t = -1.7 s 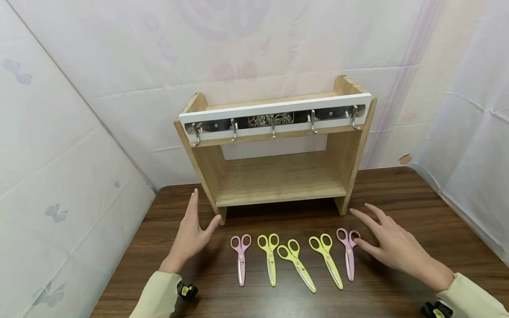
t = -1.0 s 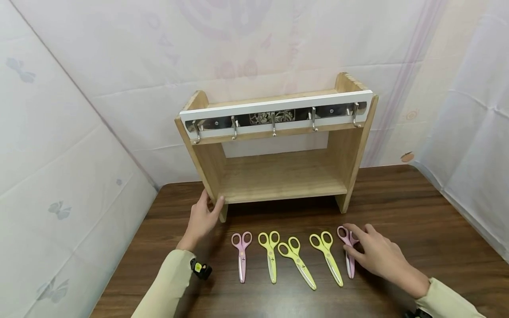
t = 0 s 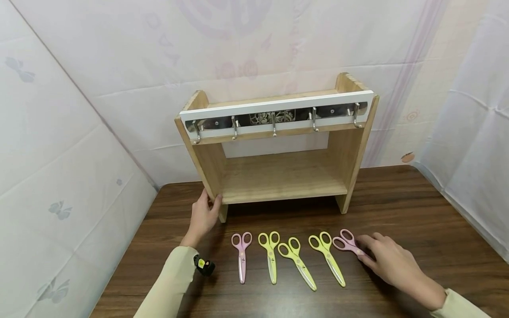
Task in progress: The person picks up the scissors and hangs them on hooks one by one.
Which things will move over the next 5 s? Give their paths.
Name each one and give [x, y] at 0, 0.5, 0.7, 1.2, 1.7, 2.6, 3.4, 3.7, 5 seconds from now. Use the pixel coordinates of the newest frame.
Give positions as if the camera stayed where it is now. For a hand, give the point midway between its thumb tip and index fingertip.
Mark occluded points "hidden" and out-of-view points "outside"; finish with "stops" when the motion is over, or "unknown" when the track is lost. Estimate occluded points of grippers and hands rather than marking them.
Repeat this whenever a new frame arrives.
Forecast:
pink scissors: [355, 250] [358, 250] [358, 248] [358, 247] [358, 224] [365, 167] [363, 145] [361, 145] [350, 148]
right hand: [350, 250] [355, 256] [355, 256] [357, 254] [358, 229] [364, 173] [361, 149] [359, 149] [347, 160]

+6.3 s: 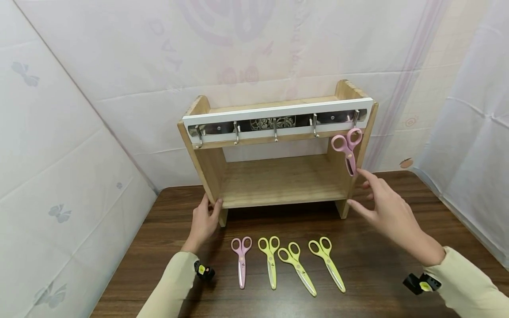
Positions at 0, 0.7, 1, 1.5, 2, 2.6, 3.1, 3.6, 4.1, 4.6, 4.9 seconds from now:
yellow scissors: [328, 260] [328, 260] [328, 260] [327, 261] [326, 261] [327, 260] [328, 258] [330, 253] [332, 213] [331, 178] [330, 161]
right hand: [347, 187] [324, 232] [317, 243] [316, 252] [325, 259] [330, 264] [333, 263] [336, 256] [339, 215] [338, 184] [335, 172]

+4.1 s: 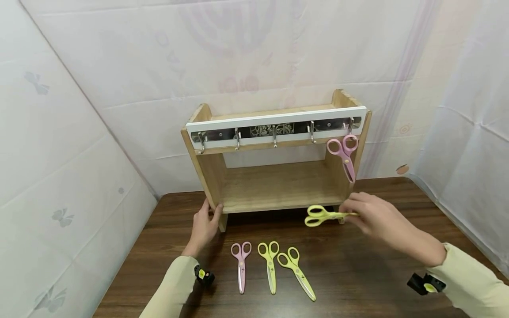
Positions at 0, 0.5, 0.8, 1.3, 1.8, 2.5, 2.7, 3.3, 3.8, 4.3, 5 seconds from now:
yellow scissors: [329, 216] [328, 181] [327, 165] [321, 159] [318, 160] [314, 162] stops
right hand: [336, 218] [335, 188] [332, 176] [323, 172] [321, 174] [317, 179] [315, 181] [314, 181] [314, 186] [304, 228] [287, 270]

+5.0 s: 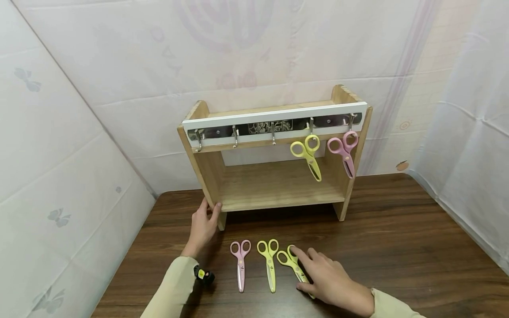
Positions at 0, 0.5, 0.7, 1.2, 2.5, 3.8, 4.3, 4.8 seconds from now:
yellow scissors: [296, 268] [296, 268] [296, 267] [299, 265] [300, 263] [283, 179] [277, 162] [275, 166]
right hand: [287, 269] [290, 269] [292, 270] [294, 264] [305, 272] [290, 189] [277, 178] [275, 182]

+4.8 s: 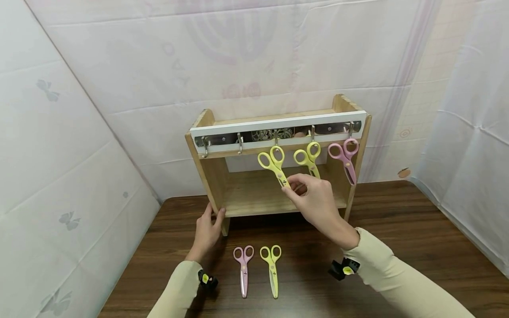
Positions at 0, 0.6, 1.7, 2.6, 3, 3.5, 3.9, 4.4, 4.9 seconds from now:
right hand: [278, 186] [278, 189] [275, 187] [276, 186] [283, 189] [273, 235] [261, 259] [255, 276] [259, 281]

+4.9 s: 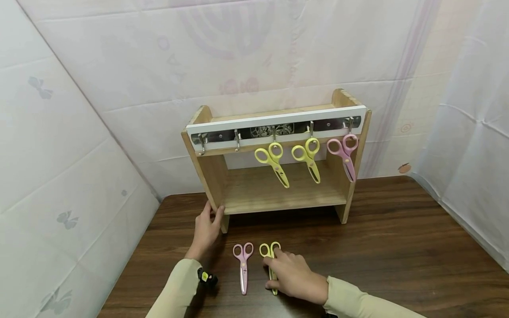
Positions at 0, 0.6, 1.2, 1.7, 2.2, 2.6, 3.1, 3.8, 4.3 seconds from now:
yellow scissors: [272, 266] [271, 268] [289, 268] [292, 268] [291, 269] [291, 270] [291, 270] [291, 268] [280, 245]
right hand: [258, 278] [264, 278] [290, 271] [293, 271] [295, 273] [296, 273] [295, 273] [296, 271] [287, 244]

